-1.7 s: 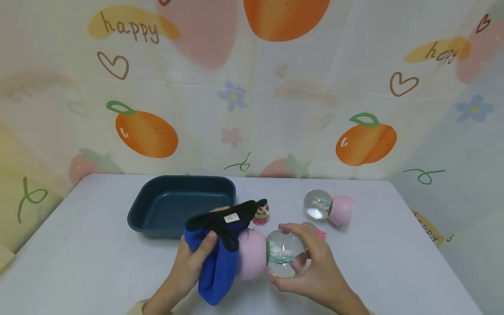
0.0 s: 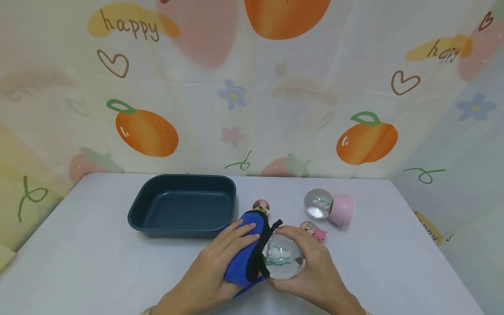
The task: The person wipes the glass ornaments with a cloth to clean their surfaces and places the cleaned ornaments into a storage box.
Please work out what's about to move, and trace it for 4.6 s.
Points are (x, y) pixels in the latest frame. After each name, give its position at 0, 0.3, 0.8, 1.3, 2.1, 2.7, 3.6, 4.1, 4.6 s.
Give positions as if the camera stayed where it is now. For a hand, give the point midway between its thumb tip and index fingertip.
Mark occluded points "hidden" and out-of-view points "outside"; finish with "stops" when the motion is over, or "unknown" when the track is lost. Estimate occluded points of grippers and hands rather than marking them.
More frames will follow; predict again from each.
blue cloth with black trim: (248, 249) (232, 265) (221, 261) (232, 270) (235, 270) (224, 275) (219, 276) (222, 275) (215, 275)
large snow globe with pale pink base: (278, 257) (271, 264) (268, 267) (274, 263) (274, 268) (264, 281) (266, 282) (265, 284) (257, 290)
left hand: (254, 256) (243, 239) (231, 231) (246, 242) (249, 248) (244, 249) (241, 251) (246, 253) (242, 249)
right hand: (265, 253) (264, 259) (264, 262) (267, 260) (263, 267) (261, 277) (263, 281) (261, 285) (257, 291)

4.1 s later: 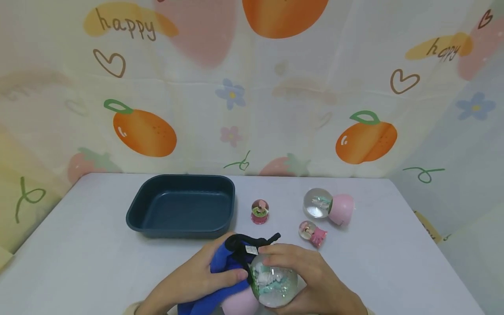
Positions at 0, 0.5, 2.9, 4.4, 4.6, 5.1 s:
blue cloth with black trim: (220, 277) (214, 277) (219, 269) (232, 274) (226, 266) (226, 250)
large snow globe with pale pink base: (264, 285) (256, 292) (269, 256) (274, 242) (271, 252) (270, 256)
left hand: (245, 254) (241, 250) (231, 231) (233, 231) (228, 228) (231, 226)
right hand: (261, 286) (256, 292) (267, 255) (276, 252) (275, 259) (271, 259)

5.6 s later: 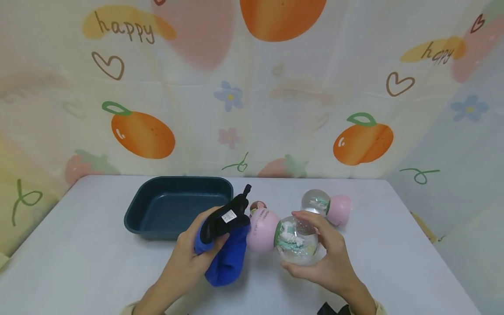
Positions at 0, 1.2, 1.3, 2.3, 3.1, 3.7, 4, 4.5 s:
blue cloth with black trim: (225, 242) (237, 287) (236, 287) stops
large snow globe with pale pink base: (283, 236) (246, 199) (236, 196) (213, 197) (209, 195) stops
left hand: (223, 222) (244, 271) (242, 271) (240, 270) stops
right hand: (283, 238) (244, 199) (235, 195) (209, 191) (218, 192) (243, 204) (249, 209) (251, 210)

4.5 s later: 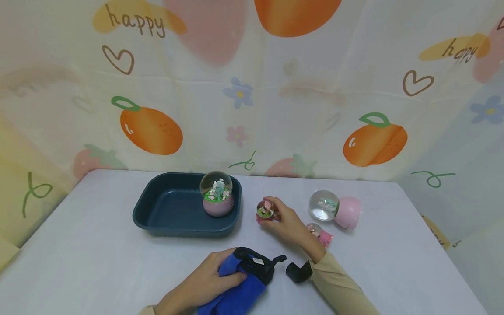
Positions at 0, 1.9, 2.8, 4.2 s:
blue cloth with black trim: (241, 283) (227, 248) (231, 260) (230, 266)
small snow globe with bright pink base: (266, 213) (265, 240) (261, 243) (262, 247)
left hand: (246, 266) (224, 225) (230, 227) (236, 239)
right hand: (258, 209) (258, 236) (253, 242) (256, 240)

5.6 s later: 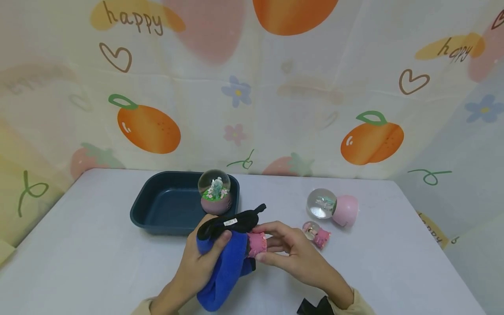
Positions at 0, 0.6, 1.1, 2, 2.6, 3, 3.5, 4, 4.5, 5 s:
left hand: (228, 228) (238, 234) (231, 227) (228, 226) (234, 235) (228, 229) (237, 234) (235, 237) (240, 233) (233, 230)
right hand: (252, 242) (251, 243) (251, 249) (252, 254) (251, 254) (252, 249) (260, 232) (260, 228) (258, 231) (253, 243)

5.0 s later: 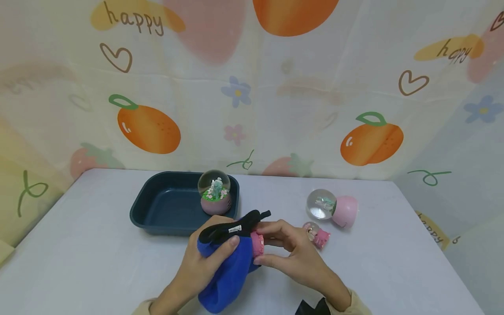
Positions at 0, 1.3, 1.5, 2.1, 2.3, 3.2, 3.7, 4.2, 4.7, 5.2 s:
left hand: (233, 230) (228, 224) (231, 226) (243, 236) (242, 237) (243, 240) (238, 244) (242, 239) (242, 240) (232, 233)
right hand: (253, 244) (254, 242) (254, 239) (257, 231) (257, 230) (258, 230) (259, 232) (260, 234) (255, 243) (254, 255)

